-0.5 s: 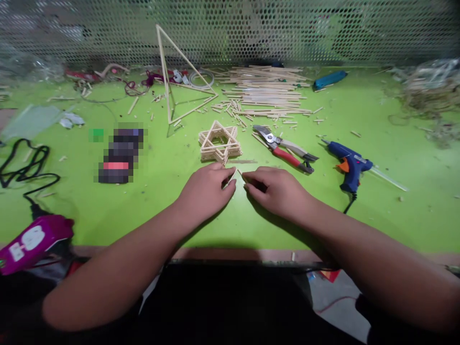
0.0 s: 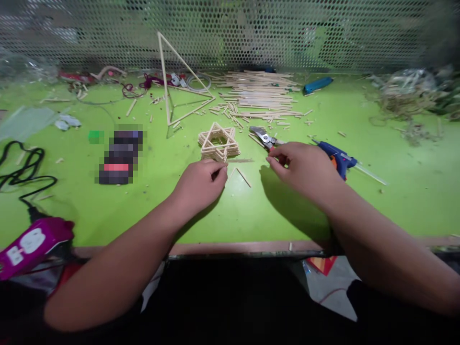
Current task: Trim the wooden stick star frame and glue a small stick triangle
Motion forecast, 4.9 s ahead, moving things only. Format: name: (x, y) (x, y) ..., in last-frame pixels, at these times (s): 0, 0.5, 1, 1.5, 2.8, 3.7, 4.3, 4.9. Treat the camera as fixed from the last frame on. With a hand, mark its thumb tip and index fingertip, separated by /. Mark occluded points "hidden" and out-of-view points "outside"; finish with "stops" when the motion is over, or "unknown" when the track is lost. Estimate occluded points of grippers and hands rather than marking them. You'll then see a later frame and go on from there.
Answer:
left hand: (226, 169)/(230, 170) (217, 173)/(218, 178) (217, 195)/(216, 186) (221, 194)/(223, 178) (221, 189)/(225, 186) (219, 189)/(223, 185) (221, 188)/(224, 189) (238, 219)/(240, 195)
right hand: (272, 159)/(267, 161) (259, 145)/(260, 147) (268, 173)/(265, 173) (243, 194)/(245, 196) (252, 189)/(248, 187) (254, 189)/(246, 186) (254, 187)/(246, 187) (273, 178)/(271, 184)

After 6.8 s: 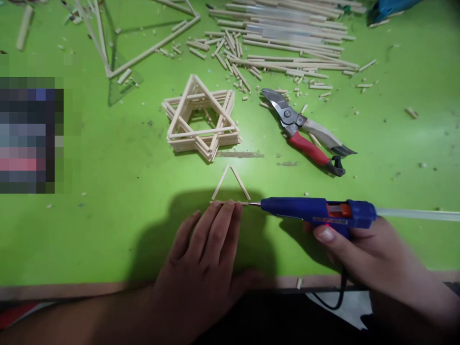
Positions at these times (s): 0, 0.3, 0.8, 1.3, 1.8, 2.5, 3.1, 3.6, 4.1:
blue hot glue gun: (331, 213) (328, 214) (329, 215) (329, 215) (353, 206) outside (422, 166) stops
left hand: (259, 263)/(237, 208) (259, 263)/(237, 208) (260, 264)/(237, 208) (259, 264)/(237, 207) (257, 263)/(236, 207) (260, 268)/(239, 207) (265, 277)/(240, 208) (257, 266)/(243, 213) (254, 263)/(246, 215)
right hand: (308, 228)/(316, 246) (304, 228)/(311, 247) (303, 229)/(312, 249) (305, 231)/(326, 256) (322, 223)/(316, 234) (459, 182)/(421, 190) (407, 189)/(383, 196) (251, 182)/(255, 188) (249, 182)/(253, 190)

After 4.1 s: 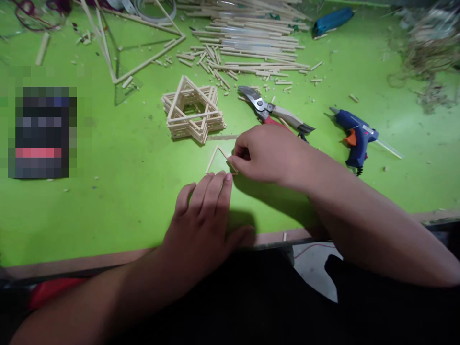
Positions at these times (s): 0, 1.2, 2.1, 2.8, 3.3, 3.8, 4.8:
left hand: (245, 222)/(234, 179) (244, 222)/(232, 180) (245, 222)/(233, 180) (243, 222)/(234, 178) (243, 222)/(234, 178) (214, 204)/(212, 169) (210, 159)/(213, 148)
right hand: (235, 156)/(239, 166) (233, 160)/(240, 164) (234, 158)/(239, 164) (235, 158)/(240, 164) (233, 159)/(240, 165) (245, 146)/(243, 151) (228, 176)/(228, 158)

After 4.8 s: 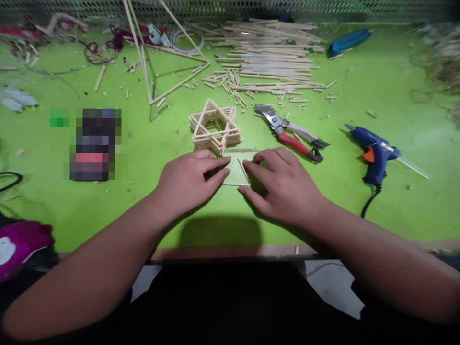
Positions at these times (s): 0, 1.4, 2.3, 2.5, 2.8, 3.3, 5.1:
left hand: (227, 169)/(229, 159) (227, 173)/(231, 163) (226, 174)/(231, 163) (227, 175)/(230, 164) (224, 171)/(228, 162) (219, 168)/(223, 163) (232, 174)/(212, 182)
right hand: (244, 187)/(244, 169) (245, 186)/(241, 168) (244, 186)/(242, 166) (244, 187)/(242, 166) (248, 182)/(250, 159) (381, 170)/(385, 186) unknown

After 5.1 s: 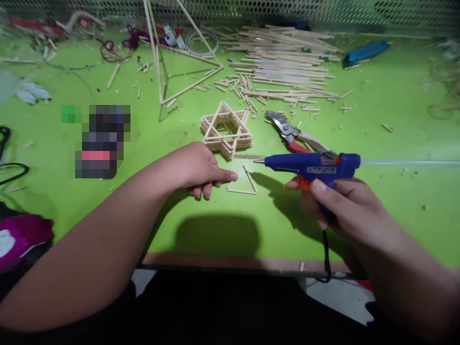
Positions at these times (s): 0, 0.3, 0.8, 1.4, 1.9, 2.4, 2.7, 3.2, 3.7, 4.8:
blue hot glue gun: hidden (301, 191) (282, 201) (282, 200) (283, 200) (283, 201) (282, 202) (287, 200) (285, 200) (404, 149)

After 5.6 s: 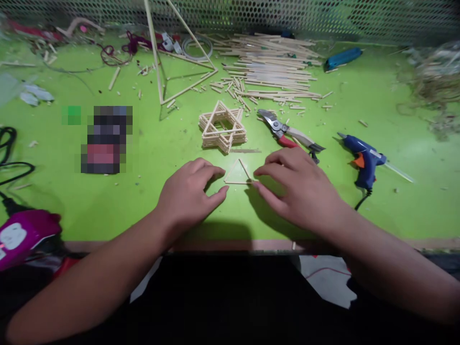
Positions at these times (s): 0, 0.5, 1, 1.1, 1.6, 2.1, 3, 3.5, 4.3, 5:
left hand: (226, 186)/(223, 173) (227, 183)/(225, 174) (228, 184)/(228, 176) (227, 184)/(227, 177) (226, 182)/(226, 172) (228, 166)/(230, 165) (235, 166)/(236, 160) (232, 167)/(236, 164) (233, 170)/(235, 166) (235, 170)/(237, 163)
right hand: (259, 183)/(258, 178) (242, 184)/(242, 185) (242, 184)/(241, 189) (242, 184)/(241, 190) (245, 183)/(242, 183) (255, 170)/(247, 168) (251, 171)/(241, 169) (240, 183)/(237, 185) (240, 182)/(238, 187) (250, 171)/(241, 171)

